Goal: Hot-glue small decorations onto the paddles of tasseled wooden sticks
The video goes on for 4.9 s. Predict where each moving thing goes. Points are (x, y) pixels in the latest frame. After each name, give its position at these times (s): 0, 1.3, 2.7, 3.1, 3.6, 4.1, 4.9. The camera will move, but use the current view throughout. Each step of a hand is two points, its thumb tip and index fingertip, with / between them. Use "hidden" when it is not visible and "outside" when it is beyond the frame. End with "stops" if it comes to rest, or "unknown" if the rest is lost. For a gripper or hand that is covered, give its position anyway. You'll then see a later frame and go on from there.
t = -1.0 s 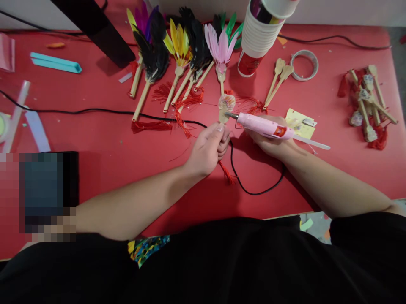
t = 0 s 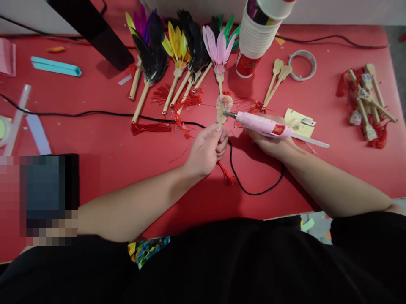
pink hot glue gun: (263, 126) (263, 125) (264, 124) (264, 124) (266, 122) (272, 110) (266, 125)
right hand: (240, 127)/(245, 134) (239, 128)/(248, 135) (239, 125)/(243, 132) (238, 125)/(247, 133) (238, 126)/(250, 133) (247, 121)/(257, 130) (240, 132)/(249, 133)

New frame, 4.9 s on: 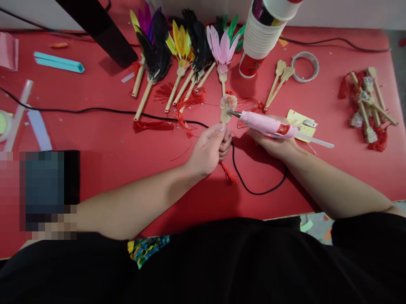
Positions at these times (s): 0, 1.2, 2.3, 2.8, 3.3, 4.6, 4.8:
pink hot glue gun: (268, 125) (268, 124) (266, 121) (265, 120) (287, 108) hidden (266, 117)
wooden paddle stick with red tassel: (225, 118) (225, 119) (225, 118) (225, 119) (223, 119) (208, 124) (205, 125)
left hand: (233, 114)/(222, 139) (230, 113)/(217, 138) (230, 114)/(218, 138) (233, 114)/(218, 139) (228, 113)/(217, 140) (213, 128)/(210, 143) (212, 126)/(212, 144)
right hand: (242, 132)/(250, 133) (241, 125)/(257, 132) (246, 122)/(256, 127) (246, 120)/(249, 123) (257, 119)/(268, 121) unknown

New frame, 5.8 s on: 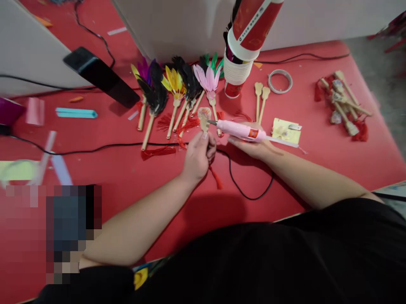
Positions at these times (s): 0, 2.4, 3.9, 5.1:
pink hot glue gun: (241, 131) (240, 127) (245, 130) (251, 125)
wooden paddle stick with red tassel: (205, 127) (202, 130) (207, 131) (208, 139)
left hand: (206, 129)/(207, 146) (206, 129)/(206, 151) (211, 134)/(212, 151) (203, 123)/(205, 159)
right hand: (219, 141)/(220, 134) (225, 129)/(235, 131) (222, 135)/(244, 137) (227, 134)/(238, 133)

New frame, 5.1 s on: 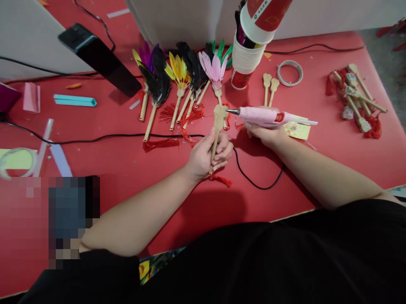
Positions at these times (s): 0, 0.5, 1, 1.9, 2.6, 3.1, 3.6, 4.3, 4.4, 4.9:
pink hot glue gun: (264, 117) (257, 122) (257, 123) (261, 121) (256, 119) (261, 119) (258, 116) (254, 116) stops
wooden paddle stick with red tassel: (218, 130) (214, 129) (215, 130) (214, 128) (213, 127) (212, 127) (217, 123) (215, 121) stops
left hand: (213, 113)/(214, 151) (210, 111)/(209, 153) (209, 113)/(206, 157) (210, 114)/(207, 153) (209, 112)/(204, 153) (205, 122)/(208, 149) (217, 117)/(217, 140) (214, 117)/(211, 139) (213, 117)/(210, 140) (211, 115)/(209, 142)
right hand: (238, 125)/(248, 125) (234, 126)/(247, 128) (237, 122)/(244, 128) (236, 123)/(253, 129) (235, 121)/(247, 126) (238, 121)/(251, 127) (232, 120)/(249, 123) stops

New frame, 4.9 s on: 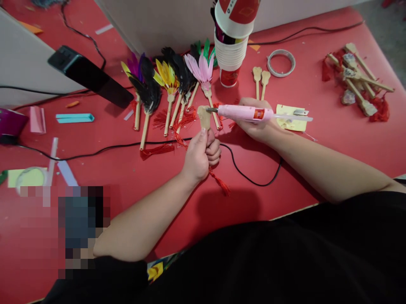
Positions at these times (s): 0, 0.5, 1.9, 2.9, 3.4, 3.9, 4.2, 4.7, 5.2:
pink hot glue gun: (245, 113) (250, 114) (246, 113) (248, 118) (243, 120) (241, 120) (241, 121) (248, 118) (245, 122)
wooden paddle stick with red tassel: (205, 124) (208, 126) (208, 127) (211, 129) stops
left hand: (201, 117)/(203, 144) (206, 119)/(205, 145) (209, 121)/(206, 147) (212, 125)/(210, 148) (215, 127)/(215, 148) stops
right hand: (223, 119)/(244, 119) (224, 122)/(247, 120) (227, 120)/(243, 119) (226, 124)/(239, 125) (225, 125)/(239, 126) (227, 125)/(240, 124) (227, 127)/(239, 124) (228, 121)/(246, 121) (230, 129)/(244, 126)

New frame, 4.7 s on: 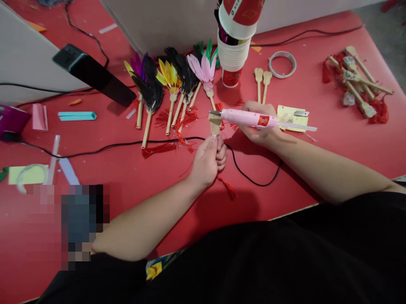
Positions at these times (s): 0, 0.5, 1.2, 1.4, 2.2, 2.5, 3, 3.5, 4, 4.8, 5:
pink hot glue gun: (249, 118) (246, 122) (244, 118) (243, 124) (245, 122) (246, 122) (247, 121) (247, 121) (245, 124) stops
right hand: (229, 120)/(247, 121) (231, 128)/(245, 126) (232, 125)/(242, 121) (234, 128)/(240, 124) (237, 125)/(245, 123) (236, 126)/(245, 123) (237, 127)/(244, 122) (236, 127)/(244, 122) (234, 128)/(243, 125) stops

